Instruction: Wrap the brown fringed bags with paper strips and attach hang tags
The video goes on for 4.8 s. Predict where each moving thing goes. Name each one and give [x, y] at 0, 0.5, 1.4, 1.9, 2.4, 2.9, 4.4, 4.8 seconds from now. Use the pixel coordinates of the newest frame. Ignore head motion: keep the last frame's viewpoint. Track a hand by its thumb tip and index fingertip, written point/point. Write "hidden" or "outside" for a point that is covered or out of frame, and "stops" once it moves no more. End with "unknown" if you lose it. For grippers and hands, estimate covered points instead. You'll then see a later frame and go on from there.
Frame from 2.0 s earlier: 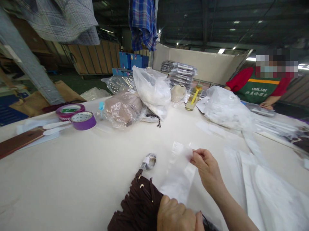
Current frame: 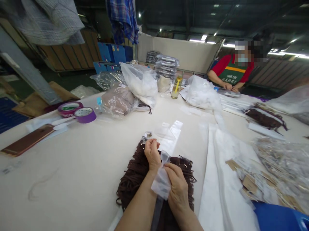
brown fringed bag: [155, 187] [155, 193] [157, 190] [154, 190] [155, 197] stops
translucent white paper strip: [162, 180] [160, 181] [162, 174] [163, 175] [159, 186] [160, 188] [157, 191] [158, 188]
left hand: [154, 141]/[156, 141] [153, 226]/[152, 194] [155, 201]/[165, 191] [156, 201]/[166, 192] [150, 207]/[162, 200] [154, 212]/[162, 202] [143, 209]/[155, 215] [144, 214]/[156, 218]
right hand: [165, 175]/[161, 169] [166, 175]/[159, 171] [181, 132]/[176, 130] [169, 194]/[159, 185] [164, 222]/[149, 209] [174, 161]/[171, 158] [157, 228]/[149, 226] [154, 229]/[146, 229]

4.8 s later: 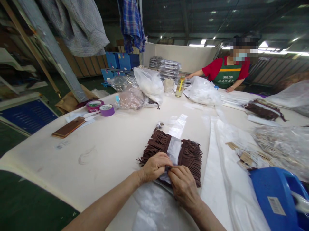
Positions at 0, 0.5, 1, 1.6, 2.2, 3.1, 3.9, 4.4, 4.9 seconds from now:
translucent white paper strip: [173, 151] [173, 153] [172, 156] [173, 158] [173, 157] [173, 154] [169, 155] [171, 155] [172, 156]
left hand: [165, 167]/[174, 170] [165, 180]/[171, 179] [166, 181]/[169, 181] [166, 182]/[170, 181] [166, 180]/[170, 180] [172, 183]/[174, 176] [168, 179]/[180, 178] unknown
right hand: [173, 175]/[167, 177] [171, 195]/[167, 178] [179, 197]/[170, 186] [175, 203]/[166, 196] [178, 194]/[169, 192] [174, 167]/[176, 171] outside outside [196, 182]/[199, 193]

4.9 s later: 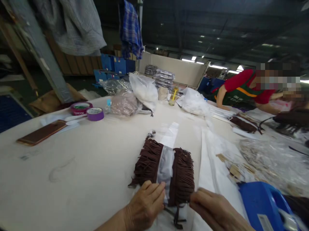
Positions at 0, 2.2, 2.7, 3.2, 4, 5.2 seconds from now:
brown fringed bag: [164, 170] [157, 162] stops
translucent white paper strip: [165, 168] [165, 162] stops
brown hang tag with string: hidden [240, 172] [239, 171] [267, 169] [229, 183] [175, 156]
right hand: [192, 204]/[196, 218] [244, 173]/[246, 173] [239, 158]/[239, 161] [272, 149]/[272, 152] [232, 161]/[236, 163] unknown

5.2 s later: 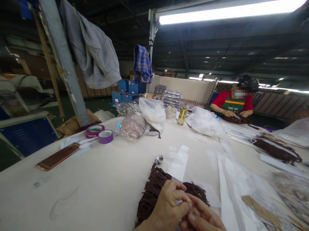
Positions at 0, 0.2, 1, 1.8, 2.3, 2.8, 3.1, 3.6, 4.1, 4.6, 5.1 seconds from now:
brown fringed bag: [162, 196] [162, 196] [161, 187] [159, 187] [158, 186] [155, 186] stops
brown hang tag with string: [182, 204] [177, 185] [159, 168] [155, 167] [155, 166] [155, 165] [151, 164] [150, 162] [150, 163] stops
left hand: [189, 207]/[193, 211] [172, 175]/[173, 177] [156, 158]/[155, 161] [156, 160]/[155, 161] [152, 166]/[151, 169] [151, 165]/[149, 169] [147, 160]/[146, 164] [147, 158]/[147, 160] [148, 160]/[149, 164] [149, 163]/[150, 164] [150, 164]/[150, 165]

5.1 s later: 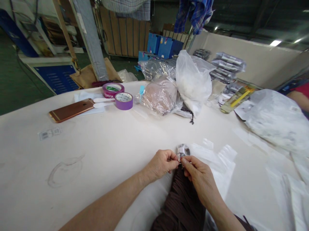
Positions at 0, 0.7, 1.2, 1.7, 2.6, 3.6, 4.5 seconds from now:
brown fringed bag: [184, 209] [184, 209] [184, 209] [184, 209] outside [197, 219] [194, 215]
brown hang tag with string: [180, 160] [197, 178] [197, 171] [180, 181] [146, 144] [153, 144] [153, 144]
left hand: [178, 164]/[178, 164] [172, 158]/[171, 156] [175, 159]/[169, 158] [179, 172]/[181, 172] [142, 151]/[146, 150] [182, 153]/[173, 148] [182, 154]/[175, 148]
right hand: [182, 158]/[179, 164] [196, 182]/[188, 173] [199, 172]/[194, 173] [185, 179]/[180, 176] [191, 186]/[189, 182] [194, 183]/[190, 188] [197, 193]/[192, 186]

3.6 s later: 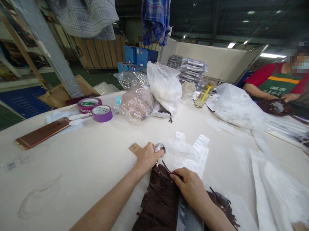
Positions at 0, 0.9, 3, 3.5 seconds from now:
brown fringed bag: [179, 205] [174, 202] outside outside
translucent white paper strip: [187, 217] [187, 217] [187, 217] outside
left hand: [162, 150]/[154, 148] [162, 151]/[156, 148] outside outside
right hand: [173, 174]/[171, 180] [173, 182]/[169, 177] unknown

